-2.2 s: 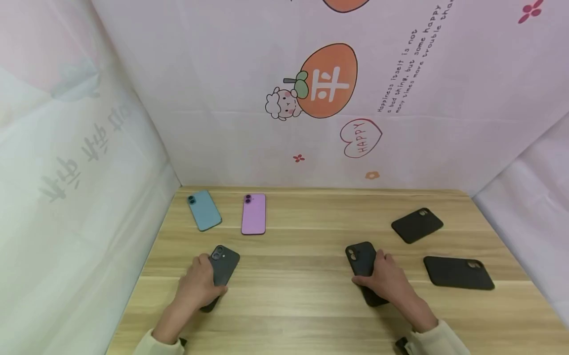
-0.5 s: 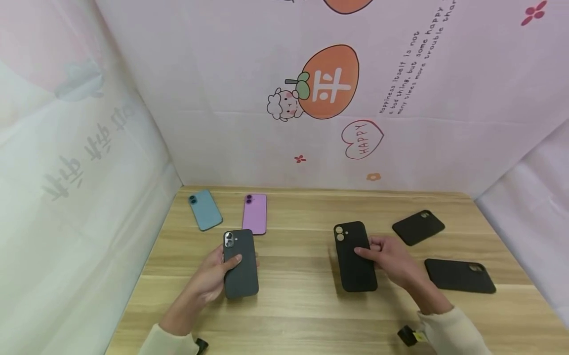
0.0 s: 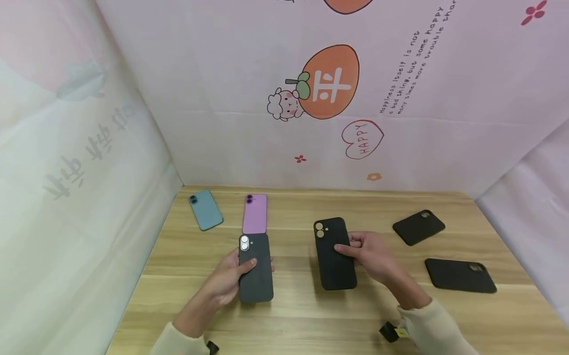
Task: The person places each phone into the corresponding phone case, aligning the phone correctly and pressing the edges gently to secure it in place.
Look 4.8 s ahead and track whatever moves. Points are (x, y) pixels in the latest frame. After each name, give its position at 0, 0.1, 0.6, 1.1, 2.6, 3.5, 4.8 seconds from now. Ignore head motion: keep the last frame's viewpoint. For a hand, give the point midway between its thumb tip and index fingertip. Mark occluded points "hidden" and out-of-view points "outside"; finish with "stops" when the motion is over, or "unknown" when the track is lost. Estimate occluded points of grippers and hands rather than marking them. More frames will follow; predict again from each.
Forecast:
dark gray phone: (255, 267) (259, 268) (271, 270) (276, 270) (286, 270) (289, 276) (291, 277)
black phone case: (334, 253) (329, 254) (310, 257) (297, 258) (285, 261) (289, 268) (291, 275)
left hand: (265, 250) (267, 251) (277, 252) (284, 245) (291, 246) (295, 251) (299, 256)
right hand: (341, 249) (335, 249) (315, 251) (303, 252) (296, 250) (303, 232) (302, 241)

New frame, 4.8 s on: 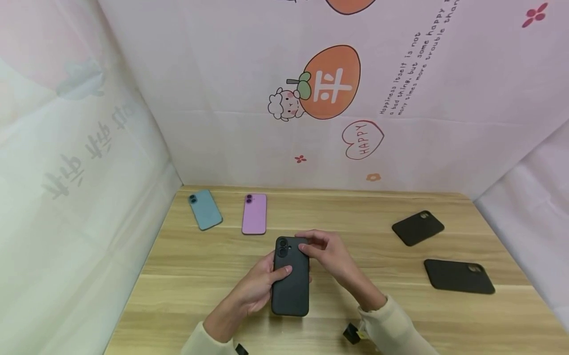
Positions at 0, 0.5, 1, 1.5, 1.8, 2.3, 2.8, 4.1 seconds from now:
dark gray phone: (291, 277) (291, 277) (292, 279) (292, 280) (293, 280) (295, 278) (292, 275) (288, 263)
black phone case: (291, 275) (291, 276) (292, 278) (292, 280) (293, 280) (295, 278) (292, 275) (288, 263)
left hand: (299, 256) (299, 257) (299, 258) (300, 260) (302, 260) (300, 259) (297, 257) (289, 249)
right hand: (302, 242) (303, 241) (304, 245) (306, 248) (308, 248) (310, 247) (308, 245) (304, 271)

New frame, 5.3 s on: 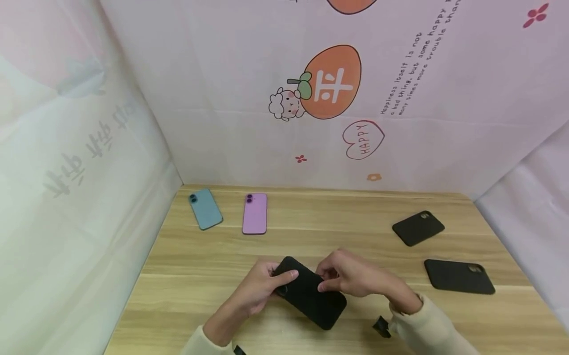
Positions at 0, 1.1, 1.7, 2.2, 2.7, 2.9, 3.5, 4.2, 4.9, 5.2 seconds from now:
dark gray phone: (309, 292) (295, 260) (296, 261) (298, 263) (297, 259) (296, 257) (291, 252) (290, 252) (292, 256) (293, 260)
black phone case: (309, 292) (295, 260) (296, 261) (298, 263) (297, 259) (296, 257) (291, 252) (290, 252) (292, 256) (293, 260)
left hand: (306, 276) (287, 250) (287, 250) (288, 250) (288, 248) (287, 247) (281, 242) (278, 242) (281, 243) (284, 246)
right hand: (329, 290) (328, 252) (327, 254) (329, 256) (329, 253) (329, 255) (319, 264) (318, 268) (319, 274) (323, 271)

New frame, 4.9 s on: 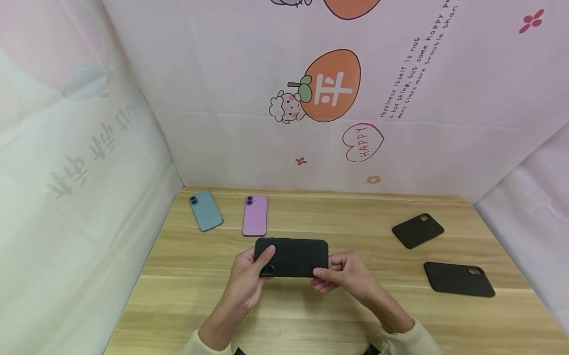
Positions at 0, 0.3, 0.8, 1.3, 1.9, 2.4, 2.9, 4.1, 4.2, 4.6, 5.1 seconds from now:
dark gray phone: (292, 257) (293, 261) (298, 272) (302, 264) (311, 262) (319, 284) (318, 292) stops
black phone case: (292, 257) (293, 261) (298, 272) (302, 264) (311, 262) (319, 284) (318, 292) stops
left hand: (281, 245) (284, 247) (294, 257) (296, 249) (305, 254) (318, 275) (319, 283) (309, 278) (309, 278) (307, 274) (284, 237)
right hand: (319, 275) (323, 272) (322, 270) (325, 269) (329, 275) (335, 283) (334, 293) (332, 289) (332, 289) (332, 288) (368, 278)

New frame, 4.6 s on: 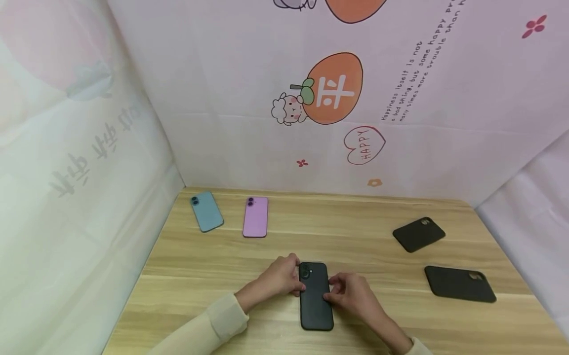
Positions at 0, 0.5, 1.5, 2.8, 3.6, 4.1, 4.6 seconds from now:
left hand: (307, 276) (285, 238) (260, 223) (264, 224) (259, 223) (259, 218) (254, 214)
right hand: (332, 291) (368, 281) (461, 292) (463, 274) unknown

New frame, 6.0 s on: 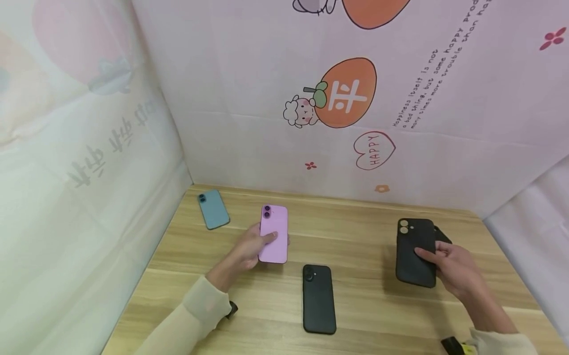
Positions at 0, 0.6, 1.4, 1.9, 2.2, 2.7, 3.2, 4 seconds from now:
pink phone: (274, 234) (289, 246) (292, 255) (298, 258) (301, 260) (301, 260) (298, 258) (307, 268)
black phone case: (416, 252) (371, 252) (319, 259) (307, 256) (303, 256) (301, 259) (298, 257) (307, 268)
left hand: (282, 229) (298, 240) (304, 243) (308, 243) (308, 245) (305, 245) (303, 244) (314, 255)
right hand: (419, 251) (375, 251) (323, 257) (312, 254) (309, 253) (308, 255) (320, 246) (312, 232)

